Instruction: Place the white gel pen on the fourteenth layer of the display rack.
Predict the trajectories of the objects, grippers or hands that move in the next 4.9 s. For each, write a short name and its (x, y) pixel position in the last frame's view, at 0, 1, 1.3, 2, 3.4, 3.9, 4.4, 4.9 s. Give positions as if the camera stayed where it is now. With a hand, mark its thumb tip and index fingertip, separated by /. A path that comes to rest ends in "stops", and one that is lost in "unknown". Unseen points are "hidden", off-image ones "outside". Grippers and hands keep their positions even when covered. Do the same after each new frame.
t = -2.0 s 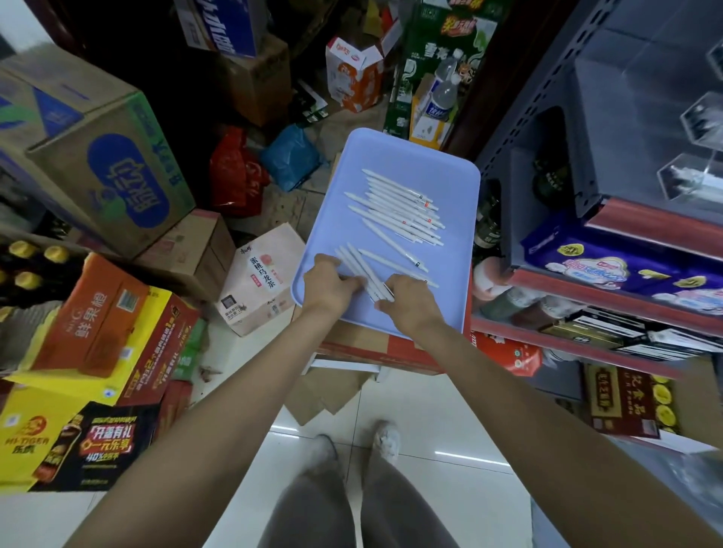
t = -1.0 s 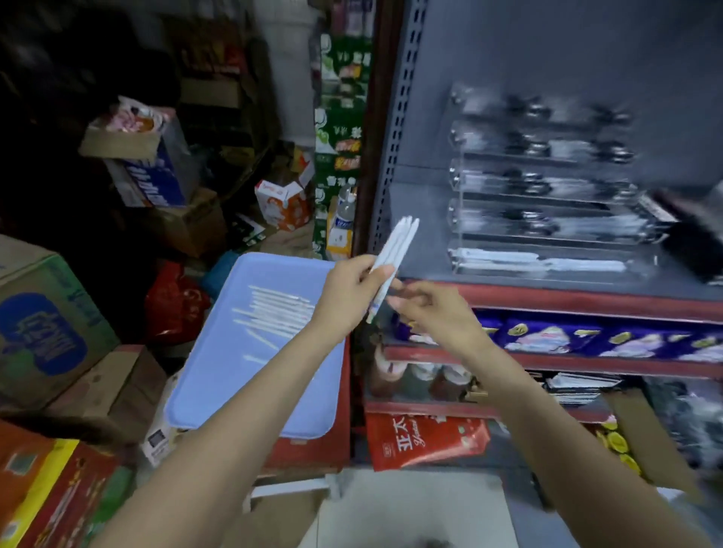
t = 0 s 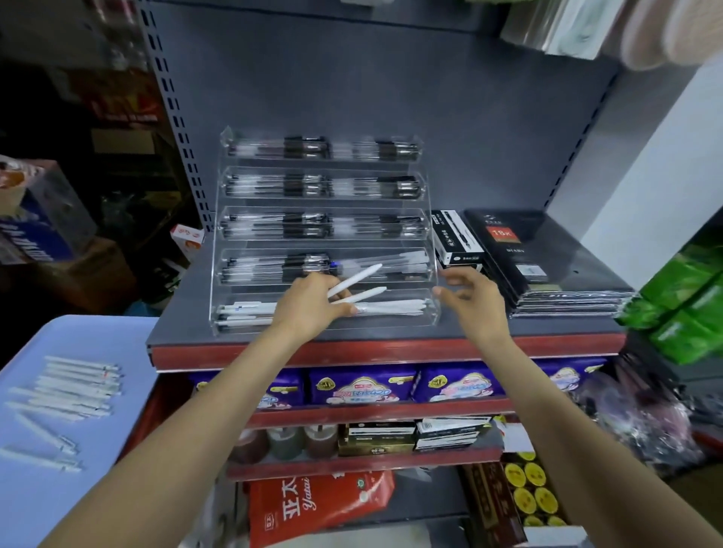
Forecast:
white gel pen: (352, 298) (376, 304) (389, 297) (384, 305) hidden hidden hidden hidden
white gel pen: (350, 281) (334, 289) (340, 283) (358, 290) (386, 297) (385, 304) stops
left hand: (360, 306)/(350, 304) (338, 306)/(341, 306) (348, 291)/(349, 298) (349, 298)/(356, 287) (357, 301)/(341, 300) (344, 304)/(345, 309) (343, 300)/(344, 300) (320, 293)/(330, 285)
right hand: (432, 286)/(440, 272) (410, 291)/(407, 292) (428, 288)/(426, 287) (441, 294)/(422, 294) (433, 315)/(433, 289) (434, 314)/(433, 289) (436, 315)/(434, 267) (415, 300)/(412, 266)

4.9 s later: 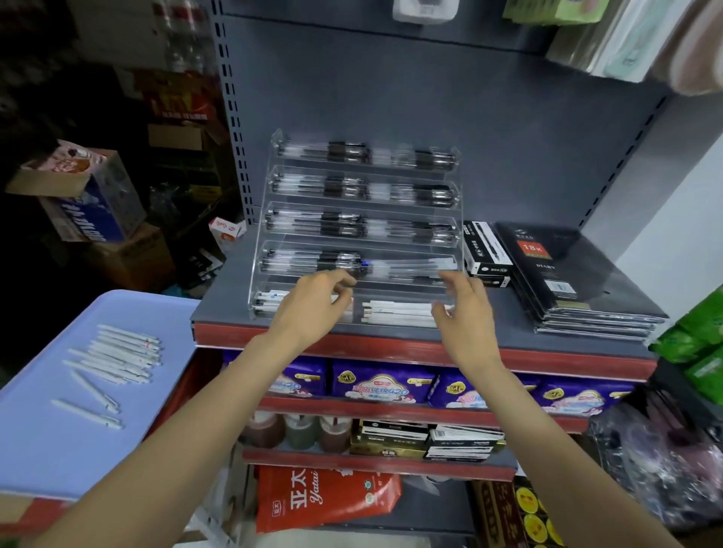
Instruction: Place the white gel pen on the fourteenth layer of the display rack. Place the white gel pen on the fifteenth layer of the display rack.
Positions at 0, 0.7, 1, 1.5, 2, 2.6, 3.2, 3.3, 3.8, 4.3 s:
white gel pen: (87, 414) (87, 414) (75, 401) (68, 374) (145, 271) (382, 295) (410, 302) hidden hidden hidden
white gel pen: (95, 390) (95, 390) (87, 397) (73, 361) (167, 265) (344, 275) (384, 288) (397, 287) (410, 302) (416, 305)
left hand: (347, 287)/(356, 281) (39, 392)/(59, 379) (55, 396)/(62, 386) (56, 352)/(67, 362) (164, 270)/(141, 286) (353, 289)/(350, 292) (390, 292)/(375, 290) (400, 292)/(385, 291) (381, 299)/(385, 295) (393, 302)/(393, 296)
right hand: (436, 302)/(436, 269) (101, 381)/(108, 372) (85, 410)/(105, 394) (68, 380)/(74, 386) (175, 255)/(187, 237) (444, 282)/(448, 274) (441, 280)/(439, 265) (418, 283)/(415, 274) (452, 290)/(461, 275) (453, 305)/(462, 283)

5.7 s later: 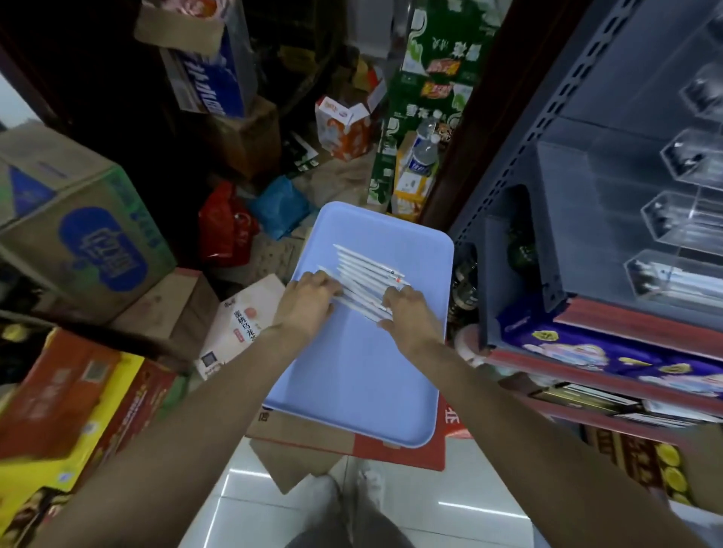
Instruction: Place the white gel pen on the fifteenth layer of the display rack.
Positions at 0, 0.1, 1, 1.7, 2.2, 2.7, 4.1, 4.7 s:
white gel pen: hidden (357, 311) (333, 297) (446, 249) outside (720, 252) outside outside
white gel pen: hidden hidden (373, 303) (537, 271) outside outside (701, 285) hidden
left hand: (327, 297)/(340, 285) (325, 299)/(335, 289) (330, 316)/(332, 315) (451, 259)/(446, 261) (704, 240)/(697, 222) (697, 260)/(679, 245) (681, 263)/(657, 245) (476, 275)/(475, 265)
right hand: (384, 316)/(388, 297) (383, 316)/(387, 296) (404, 316)/(402, 295) (560, 255)/(548, 250) outside (694, 254)/(675, 250) outside (552, 280)/(529, 265)

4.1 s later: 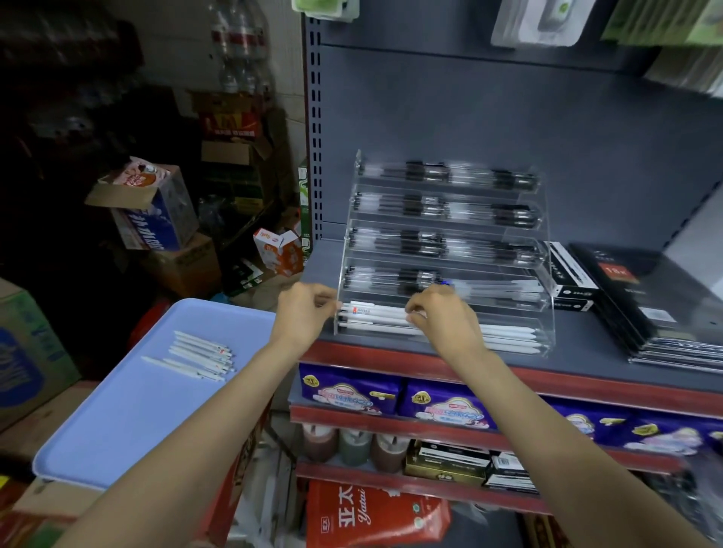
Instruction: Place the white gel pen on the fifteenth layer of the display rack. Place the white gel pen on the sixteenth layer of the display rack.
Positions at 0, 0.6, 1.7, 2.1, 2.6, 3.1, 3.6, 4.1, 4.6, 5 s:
white gel pen: hidden hidden (167, 348) (192, 284) (324, 258) (363, 291) (339, 278) (356, 287) (386, 311) (393, 311)
white gel pen: hidden hidden (171, 335) (189, 284) (323, 259) (391, 283) (371, 308) (374, 307) hidden hidden
left hand: (339, 300)/(333, 291) (205, 327)/(213, 321) (144, 356)/(148, 362) (193, 304)/(186, 302) (304, 237)/(312, 223) (334, 272)/(334, 272) (298, 272)/(302, 271) (316, 278)/(320, 279) (354, 301)/(357, 299) (358, 326)/(365, 323)
right hand: (409, 310)/(407, 304) (233, 320)/(224, 313) (195, 334)/(189, 335) (197, 273)/(201, 274) (320, 261)/(320, 279) (384, 287)/(387, 281) (375, 318)/(373, 314) (401, 304)/(403, 279) (418, 319)/(415, 313) (421, 322)/(419, 318)

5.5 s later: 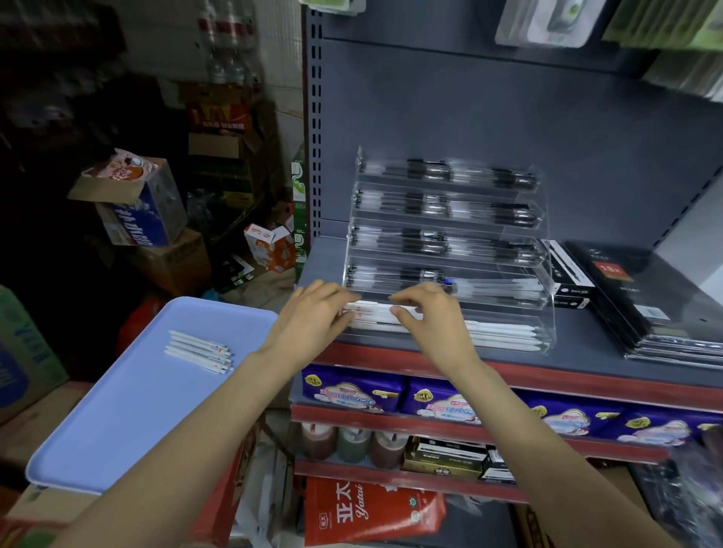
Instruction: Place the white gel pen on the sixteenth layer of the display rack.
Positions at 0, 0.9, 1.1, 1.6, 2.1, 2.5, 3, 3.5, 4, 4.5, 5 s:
white gel pen: hidden hidden (194, 364) (191, 375) (198, 314) (346, 263) (482, 300) (482, 315) (475, 322) hidden hidden
white gel pen: hidden hidden (191, 369) (188, 380) (197, 318) (353, 265) (541, 292) (531, 288) (477, 312) (467, 316) hidden
left hand: (347, 317)/(354, 301) (150, 362)/(175, 338) (153, 359)/(175, 341) (160, 376)/(157, 378) (177, 338)/(168, 345) (325, 242)/(327, 221) (451, 290)/(454, 289) (454, 310)/(455, 298) (461, 305)/(465, 302) (449, 303)/(450, 294) (231, 302)/(237, 296)
right hand: (393, 307)/(388, 296) (208, 365)/(214, 354) (212, 368)/(221, 354) (212, 376)/(214, 369) (195, 309)/(199, 307) (338, 259)/(351, 273) (530, 287)/(531, 285) (528, 295)/(520, 283) (486, 316)/(477, 304) (479, 311)/(473, 299) (257, 299)/(251, 293)

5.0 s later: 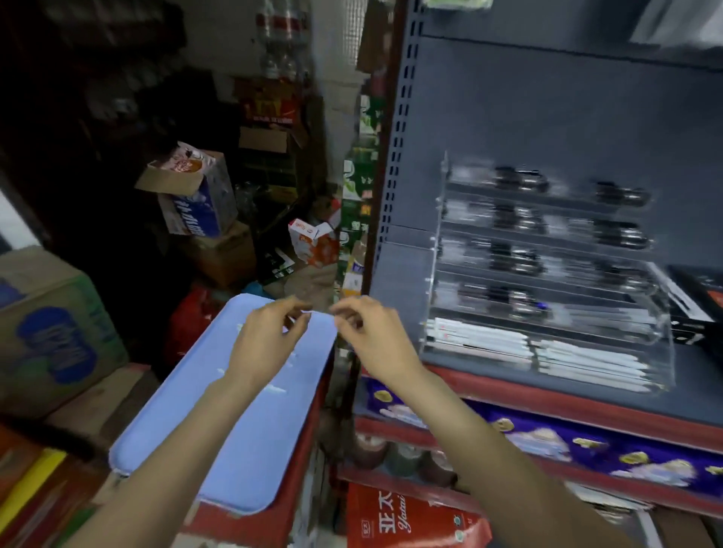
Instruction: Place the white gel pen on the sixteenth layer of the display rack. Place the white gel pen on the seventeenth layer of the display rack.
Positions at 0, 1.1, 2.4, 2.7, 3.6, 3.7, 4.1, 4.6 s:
white gel pen: (272, 389) (255, 370) (510, 295) (545, 296) (587, 335) (592, 347) (585, 354) hidden
white gel pen: hidden (257, 365) (517, 301) (569, 317) (595, 341) (595, 354) (585, 362) hidden
left hand: (307, 313)/(312, 307) (231, 353)/(242, 349) (500, 278)/(504, 275) (495, 282)/(501, 279) (560, 325)/(571, 326) (566, 335)/(577, 336) (561, 356)/(559, 350) (525, 335)/(522, 327)
right hand: (337, 314)/(329, 306) (271, 375)/(279, 366) (503, 300)/(498, 294) (584, 327)/(582, 319) (619, 345)/(609, 333) (626, 355)/(615, 348) (630, 369)/(612, 361) (569, 345)/(552, 333)

